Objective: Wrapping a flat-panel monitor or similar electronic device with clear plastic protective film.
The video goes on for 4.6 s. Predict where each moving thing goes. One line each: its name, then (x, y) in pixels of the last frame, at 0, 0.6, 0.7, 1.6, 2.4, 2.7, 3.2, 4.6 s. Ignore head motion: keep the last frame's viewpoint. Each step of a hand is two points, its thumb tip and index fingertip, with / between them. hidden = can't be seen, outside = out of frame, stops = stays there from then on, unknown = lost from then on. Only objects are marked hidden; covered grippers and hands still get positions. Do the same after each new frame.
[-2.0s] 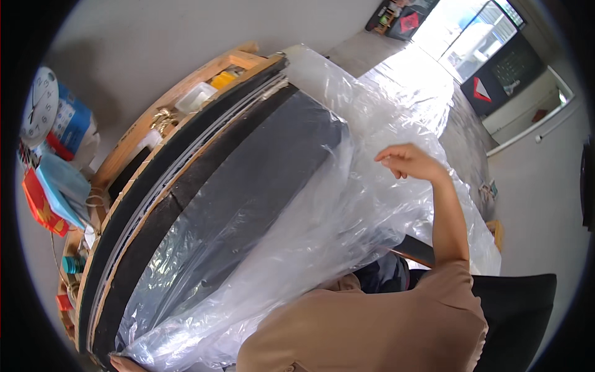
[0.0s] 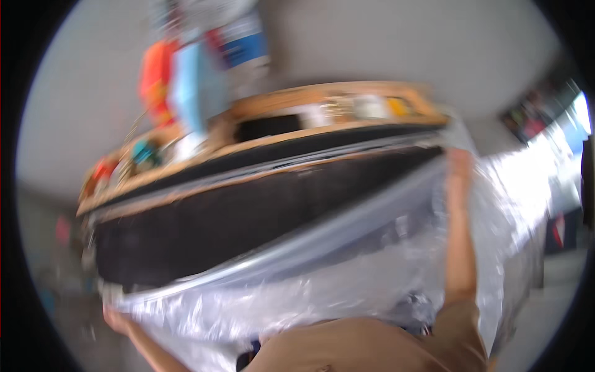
clear plastic film bag: (307, 274) (248, 248) (245, 244) (318, 264) (312, 320) (304, 314) (335, 277) (282, 261)
left hand: (105, 312)/(104, 307) (105, 219)/(101, 221) (101, 224)/(97, 226) (171, 284)/(165, 291) (303, 270)/(300, 267) (78, 291)/(85, 279) (125, 220)/(131, 218) (102, 263)/(101, 257)
right hand: (445, 155)/(442, 154) (454, 136)/(452, 140) (455, 127)/(446, 133) (412, 167)/(415, 164) (337, 279)/(324, 276) (420, 289)/(413, 286) (483, 212)/(497, 191) (440, 163)/(444, 158)

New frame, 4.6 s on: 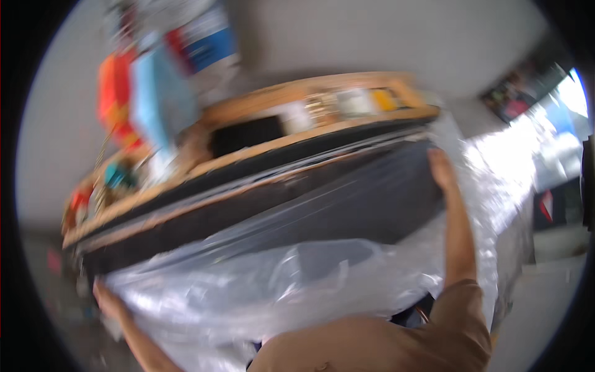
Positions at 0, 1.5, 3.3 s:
clear plastic film bag: (279, 270) (313, 257) (306, 294)
left hand: (99, 284)/(97, 277) (97, 275)/(97, 276) (105, 344)/(106, 339)
right hand: (434, 156)/(437, 150) (499, 177)/(508, 170) (424, 155)/(425, 152)

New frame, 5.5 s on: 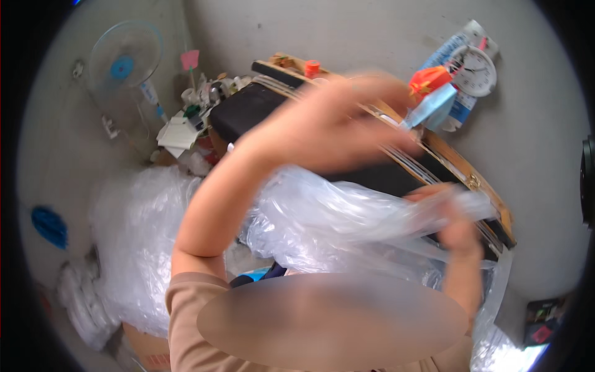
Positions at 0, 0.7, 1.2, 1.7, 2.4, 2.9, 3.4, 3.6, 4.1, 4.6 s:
clear plastic film bag: (335, 223) (332, 227) (313, 291) (180, 209) (176, 131) (253, 148) (204, 200) (231, 208) (171, 206) (121, 280)
left hand: (388, 125)/(389, 108) (232, 236)/(243, 215) (228, 284)/(225, 286) (71, 223)/(70, 225) (110, 182)/(105, 177) (151, 302)/(154, 304) (115, 240)/(124, 240) (149, 254)/(153, 256) (41, 203)/(47, 194) unknown
right hand: (458, 193)/(447, 181) (300, 209)/(296, 184) (323, 218)/(320, 209) (132, 88)/(133, 90) unknown

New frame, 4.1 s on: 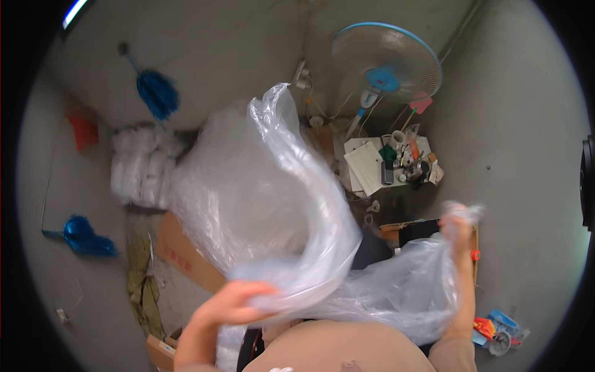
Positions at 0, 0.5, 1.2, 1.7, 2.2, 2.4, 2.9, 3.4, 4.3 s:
clear plastic film bag: (325, 251) (236, 261) (202, 161) (258, 197) (258, 197) (258, 197) (258, 197) hidden hidden
left hand: (275, 313)/(280, 297) (129, 362)/(113, 361) (131, 285)/(128, 280) (274, 311)/(257, 303) (287, 343)/(286, 341) (287, 340)/(285, 338) (375, 342)/(379, 337) (418, 331)/(418, 329) (419, 343)/(422, 341)
right hand: (455, 214)/(452, 217) (270, 157)/(255, 152) (305, 111)/(295, 108) (330, 234)/(324, 220) (359, 263)/(357, 262) (383, 266)/(383, 265) (407, 356)/(407, 354) outside outside

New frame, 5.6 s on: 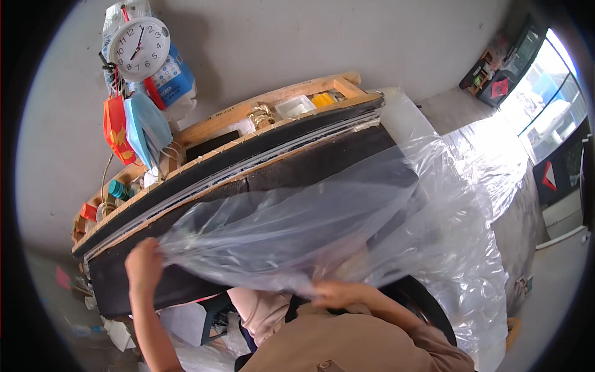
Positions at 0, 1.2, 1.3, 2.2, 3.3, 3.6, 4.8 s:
long clear plastic film: (311, 232) (233, 250) (245, 249) (374, 225) (455, 236) (452, 239) (365, 231)
left hand: (156, 258)/(154, 251) (137, 269)/(123, 266) (129, 270)/(117, 269) (161, 246)/(143, 238) (396, 239)/(416, 211) (431, 294)/(430, 288) (165, 234)/(164, 219)
right hand: (324, 291)/(319, 281) (377, 160)/(380, 142) (362, 182)/(363, 159) (426, 235)/(429, 228) (510, 245)/(511, 246) (539, 248)/(539, 246) (517, 180)/(516, 170)

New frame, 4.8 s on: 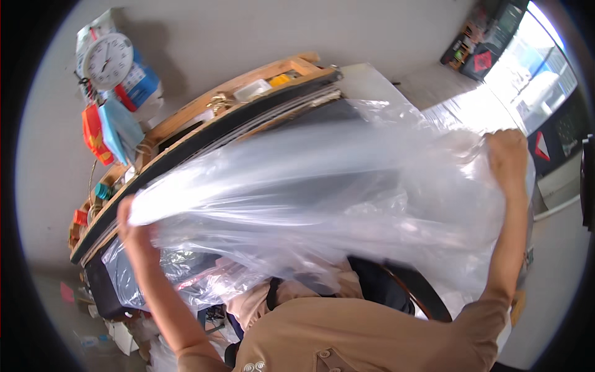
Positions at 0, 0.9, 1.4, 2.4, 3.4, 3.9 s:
long clear plastic film: (316, 200) (203, 233) (205, 237) (233, 243) (234, 234) (241, 212)
left hand: (136, 219)/(137, 207) (108, 293)/(110, 295) (185, 293)/(168, 276) (108, 283)/(98, 282) (102, 299)/(100, 300) (104, 298)/(102, 298)
right hand: (506, 141)/(504, 130) (330, 135)/(335, 118) (333, 130)/(332, 111) (349, 127)/(351, 111) (321, 167)/(325, 144) (353, 106)/(354, 101)

